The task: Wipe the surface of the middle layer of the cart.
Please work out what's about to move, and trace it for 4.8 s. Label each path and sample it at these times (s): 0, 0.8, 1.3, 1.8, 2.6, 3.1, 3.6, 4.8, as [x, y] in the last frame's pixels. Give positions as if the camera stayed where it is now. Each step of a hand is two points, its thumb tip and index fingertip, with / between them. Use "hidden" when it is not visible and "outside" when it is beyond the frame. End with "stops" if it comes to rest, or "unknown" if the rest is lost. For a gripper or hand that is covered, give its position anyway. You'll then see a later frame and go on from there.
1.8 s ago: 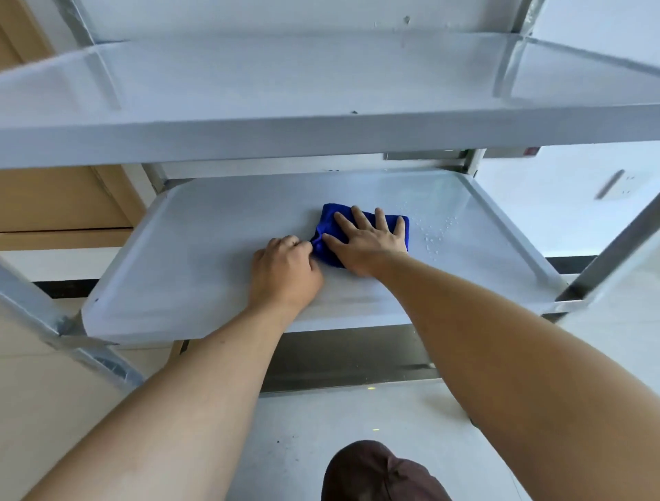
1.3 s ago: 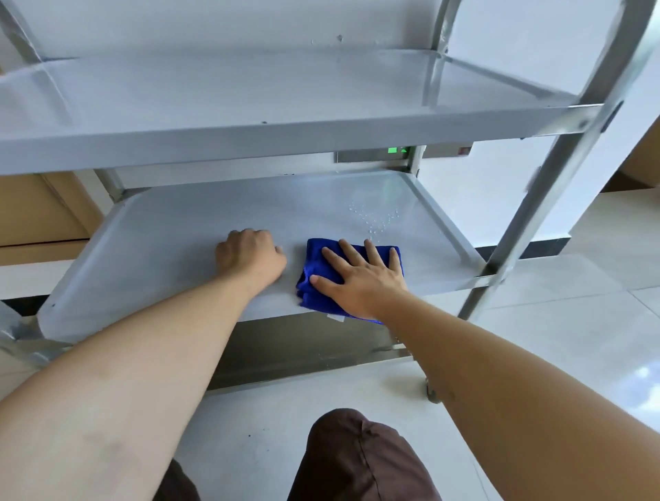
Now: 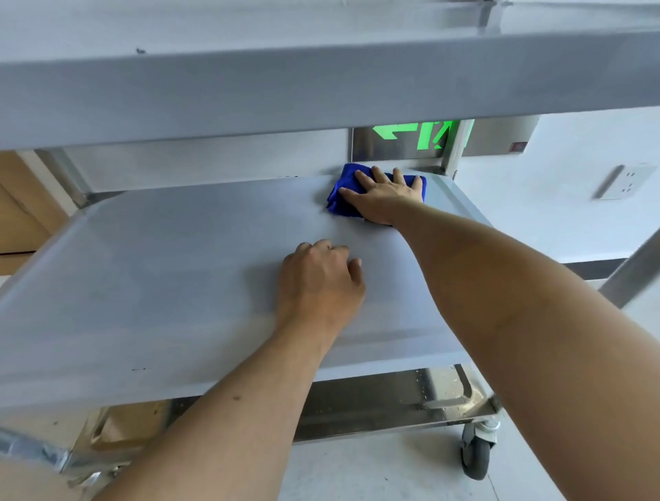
blue cleaning cloth: [374, 190] [444, 286] [456, 265] [429, 193] [276, 203] [86, 245] [168, 259] [442, 310]
left hand: [353, 254]/[341, 269] [347, 258]/[339, 269] [345, 260]/[338, 274] [344, 259]/[339, 273] [211, 258]/[201, 274] outside [81, 332]/[87, 346] [357, 383]/[334, 320]
right hand: [341, 189]/[357, 175] [404, 291]/[418, 250] [416, 266]/[430, 231] [400, 192]/[419, 185] [237, 208]/[260, 194] [18, 260]/[64, 231] [116, 274]/[147, 234] [386, 304]/[416, 274]

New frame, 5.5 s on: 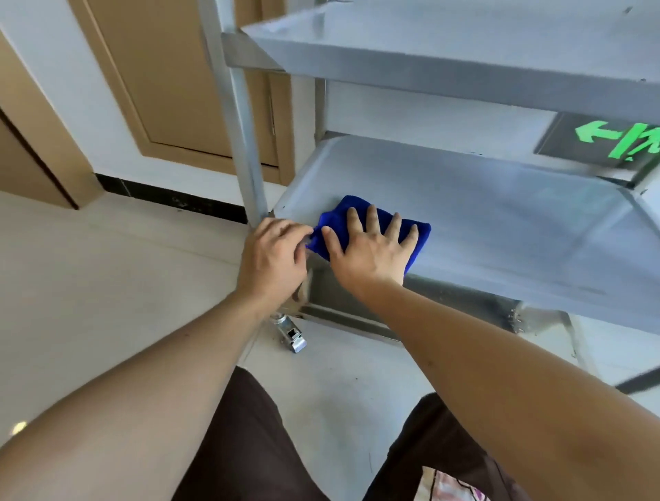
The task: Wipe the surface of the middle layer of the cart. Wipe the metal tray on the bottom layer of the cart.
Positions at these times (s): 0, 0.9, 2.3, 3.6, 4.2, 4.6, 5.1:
blue cleaning cloth: [368, 232] [488, 263] [582, 347] [527, 303] [525, 266] [526, 274] [525, 318]
left hand: [298, 243]/[306, 231] [450, 265]/[459, 255] [482, 353]/[487, 341] [497, 332]/[489, 325] [498, 333]/[489, 326] [501, 332]/[490, 331] [496, 332]/[489, 333]
right hand: [329, 226]/[352, 212] [461, 285]/[468, 252] [580, 359]/[593, 336] [506, 299]/[516, 284] [509, 261]/[515, 251] [508, 271]/[514, 259] [504, 315]/[508, 296]

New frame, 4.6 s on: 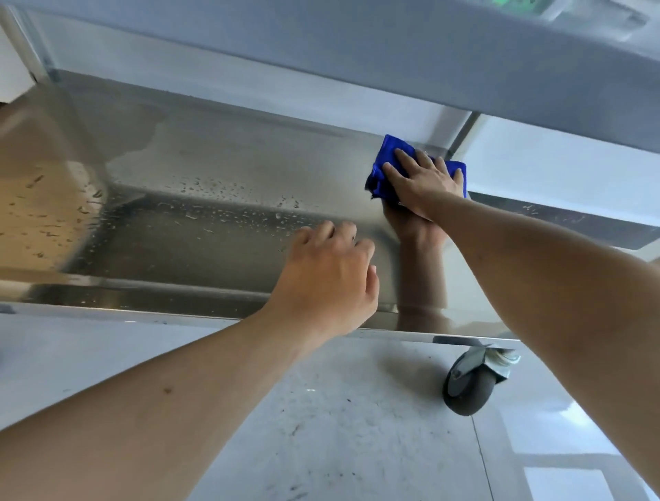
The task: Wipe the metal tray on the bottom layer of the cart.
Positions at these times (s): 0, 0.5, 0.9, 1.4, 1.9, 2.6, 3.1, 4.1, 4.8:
blue cleaning cloth: [415, 174] [412, 237] [399, 279] [315, 264] [303, 170] [309, 152] [293, 240] [197, 194] [217, 123]
left hand: [372, 264]/[356, 265] [363, 265]/[353, 269] [321, 259]/[325, 263] [245, 211]/[260, 191] [228, 199]/[232, 194] [238, 213]/[237, 201] [213, 256]/[221, 215] [118, 188]/[132, 187] [135, 187]/[130, 189]
right hand: [389, 169]/[398, 154] [380, 234]/[387, 205] [356, 280]/[370, 238] [255, 276]/[286, 225] [256, 168]/[284, 146] [267, 146]/[290, 130] [236, 243]/[263, 202] [129, 198]/[167, 161] [173, 126]/[201, 103]

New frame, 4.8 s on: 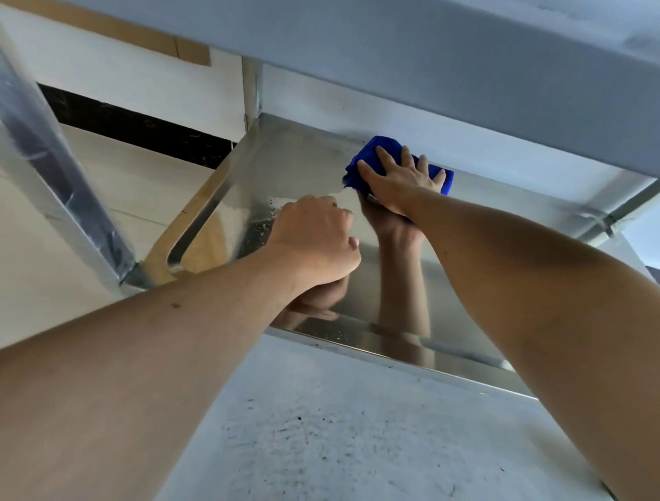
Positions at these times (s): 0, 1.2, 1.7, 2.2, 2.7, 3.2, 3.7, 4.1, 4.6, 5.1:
blue cleaning cloth: [394, 170] [326, 291] [279, 234] [302, 171] [312, 160] [458, 192] [578, 229] [621, 268] [578, 288] [382, 227]
left hand: [357, 232]/[341, 229] [264, 228]/[264, 201] [240, 194]/[233, 182] [258, 207]/[240, 195] [328, 220]/[244, 191] [445, 246]/[411, 227] [567, 298]/[526, 290] [565, 301]/[530, 295] [516, 290]/[488, 284] [277, 207]/[269, 193]
right hand: [361, 171]/[378, 150] [265, 309]/[285, 247] [217, 245]/[237, 195] [267, 167]/[272, 145] [283, 153]/[301, 133] [433, 185]/[449, 169] [555, 217]/[573, 205] [590, 256]/[609, 238] [540, 273]/[559, 256] [340, 220]/[364, 196]

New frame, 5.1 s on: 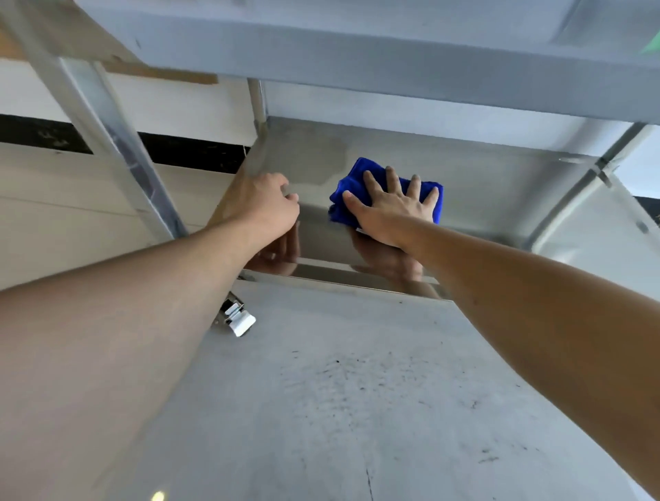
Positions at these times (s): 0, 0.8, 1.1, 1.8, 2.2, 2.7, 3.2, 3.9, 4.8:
blue cleaning cloth: [384, 194] [334, 265] [459, 279] outside outside outside hidden hidden hidden
left hand: [295, 189]/[286, 180] [330, 171]/[320, 171] [418, 178]/[403, 172] [570, 268]/[553, 254] [603, 311]/[558, 269] unknown
right hand: [347, 193]/[365, 172] [311, 292]/[293, 241] [451, 311]/[433, 258] [637, 333]/[643, 285] outside/[659, 310] outside unknown

